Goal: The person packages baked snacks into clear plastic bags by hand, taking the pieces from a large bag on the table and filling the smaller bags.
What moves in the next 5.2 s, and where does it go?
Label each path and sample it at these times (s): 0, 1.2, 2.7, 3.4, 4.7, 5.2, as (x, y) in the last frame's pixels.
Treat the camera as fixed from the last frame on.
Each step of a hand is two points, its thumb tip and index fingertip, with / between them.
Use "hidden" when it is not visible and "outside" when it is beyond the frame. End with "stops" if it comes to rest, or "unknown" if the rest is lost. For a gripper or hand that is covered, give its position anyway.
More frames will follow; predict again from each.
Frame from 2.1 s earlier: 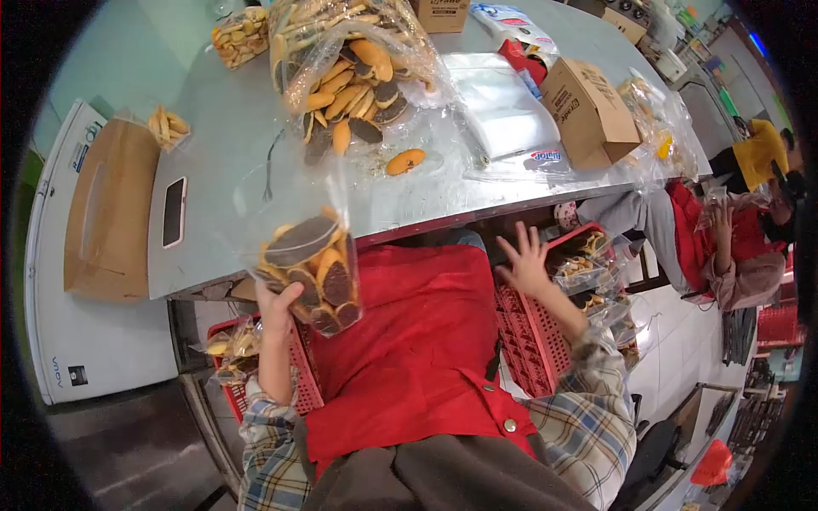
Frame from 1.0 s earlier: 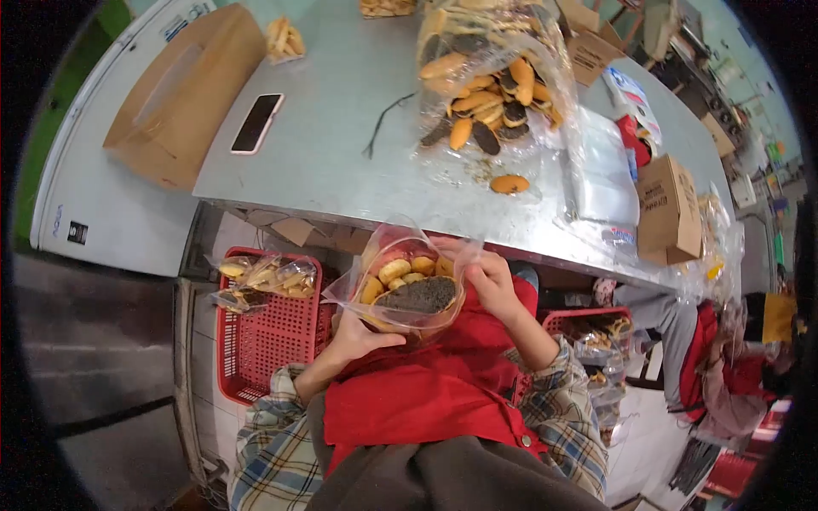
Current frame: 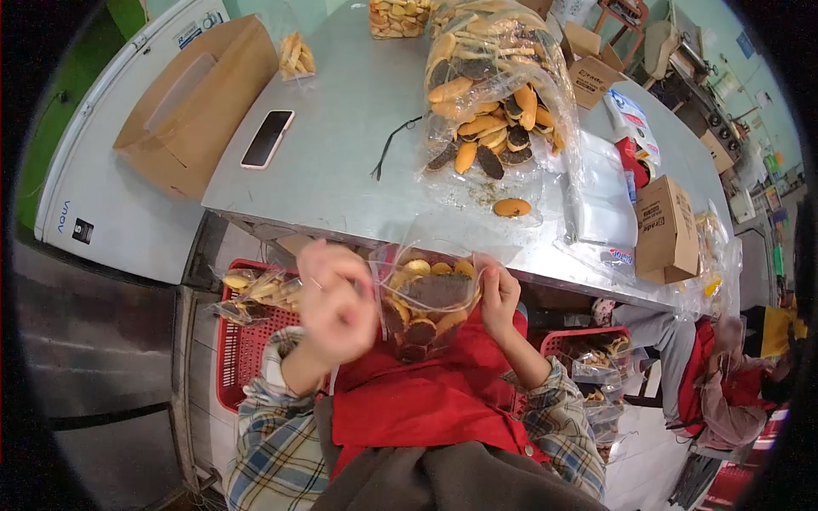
small clear zip bag of cookies: (428, 296) (443, 302) (455, 302) (429, 289) (463, 317) (406, 270)
oval chocolate-topped cookie: (438, 289) (451, 292) (471, 311) (532, 197) stops
left hand: (367, 292)/(359, 301) (413, 283)/(412, 281) (442, 327)/(444, 284) (402, 320)/(399, 261) (432, 348)/(453, 282) (390, 310)/(382, 257)
right hand: (490, 266)/(474, 262) (502, 280)/(513, 276) (488, 309)/(473, 293) (533, 191)/(538, 186) (464, 317)/(436, 302) (518, 160)/(521, 158)

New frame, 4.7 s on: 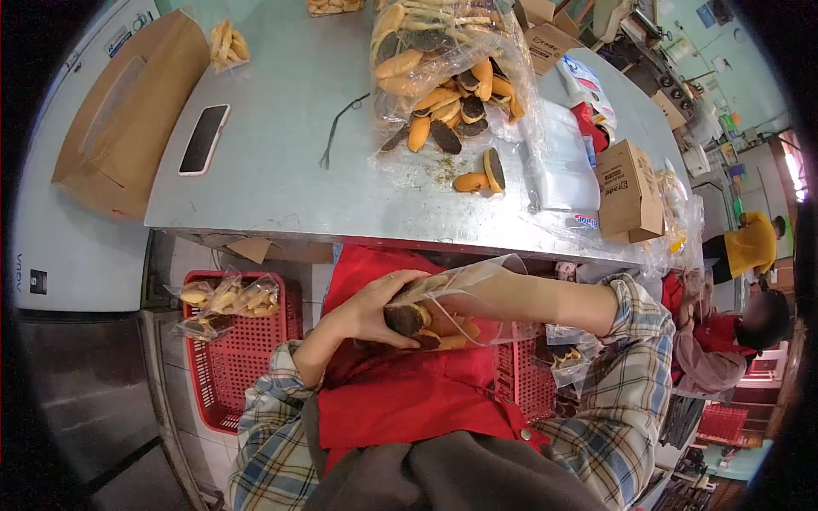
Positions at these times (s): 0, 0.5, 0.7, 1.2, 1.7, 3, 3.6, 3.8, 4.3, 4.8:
small clear zip bag of cookies: (441, 309) (371, 265) (366, 268) (378, 266) (375, 268) (421, 286) (437, 269) (427, 261) (409, 277) (400, 299)
oval chocolate-topped cookie: hidden hidden hidden hidden (490, 90) (474, 275) (447, 250) (429, 246) (411, 290) (406, 294)
left hand: (414, 345)/(425, 273) (363, 312)/(344, 254) (360, 312)/(338, 254) (366, 311)/(343, 252) (364, 304)/(346, 248) (401, 307)/(410, 248) (402, 313)/(388, 237) (397, 314)/(373, 244) (391, 324)/(358, 258) (373, 328)/(359, 255)
right hand: (443, 310)/(413, 300) (475, 133)/(478, 131) (421, 138)/(418, 126) (465, 73)/(476, 59) (464, 121)/(475, 103) (471, 269)/(445, 259) (505, 384)/(508, 361) (480, 365)/(479, 342) (504, 282)/(510, 280) (450, 278)/(450, 271)

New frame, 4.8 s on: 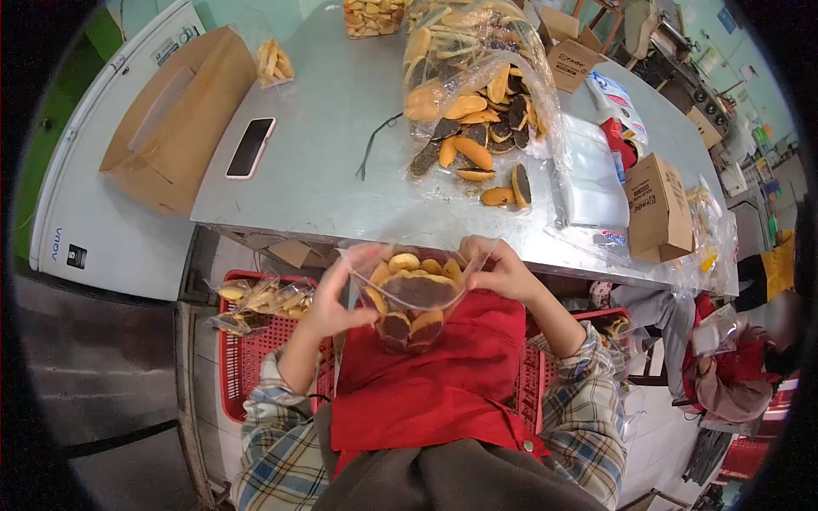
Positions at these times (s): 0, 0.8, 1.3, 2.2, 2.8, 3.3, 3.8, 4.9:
small clear zip bag of cookies: (414, 294) (445, 296) (437, 294) (441, 301) (437, 299) (438, 300) (402, 277) (419, 286)
oval chocolate-topped cookie: (419, 290) (463, 283) (451, 271) (457, 293) (454, 292) (451, 304) (403, 266) (419, 283)
left hand: (384, 317)/(379, 251) (426, 267)/(426, 267) (412, 255)/(417, 252) (429, 300)/(430, 262) (418, 294)/(424, 258) (417, 305)/(423, 267) (365, 272)/(364, 241) (392, 279)/(391, 258)
right hand: (463, 279)/(465, 272) (495, 280)/(477, 246) (471, 259)/(473, 252) (471, 276)/(464, 271) (469, 282)/(463, 282) (468, 288)/(462, 278) (484, 349)/(482, 325) (458, 281)/(466, 272)

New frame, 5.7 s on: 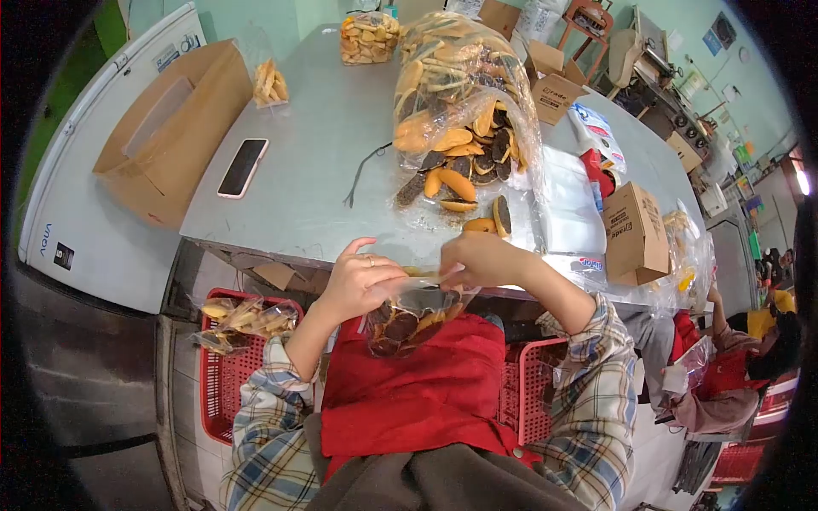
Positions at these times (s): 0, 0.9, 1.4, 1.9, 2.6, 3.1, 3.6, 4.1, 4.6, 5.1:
small clear zip bag of cookies: (412, 313) (404, 313) (409, 313) (412, 321) (380, 318) (372, 329) (370, 334) (370, 334) (364, 326) (370, 327)
oval chocolate-topped cookie: (421, 299) hidden hidden hidden (370, 296) (363, 327) (361, 335) (361, 332) (357, 320) (363, 321)
left hand: (402, 282)/(401, 278) (380, 280)/(374, 276) (389, 279)/(382, 277) (387, 290)/(385, 284) (371, 282)/(373, 278) (370, 311)/(372, 305) (372, 315)/(373, 317) (381, 314)/(379, 312) (388, 303)/(388, 299) (382, 301)/(380, 299)
right hand: (448, 289)/(446, 273) (401, 282)/(406, 274) (406, 284)/(407, 276) (398, 287)/(401, 281) (400, 279)/(406, 270) (397, 326)/(399, 313) (413, 338)/(421, 331) (425, 336)/(429, 325) (419, 308)/(419, 301) (412, 315)/(414, 319)

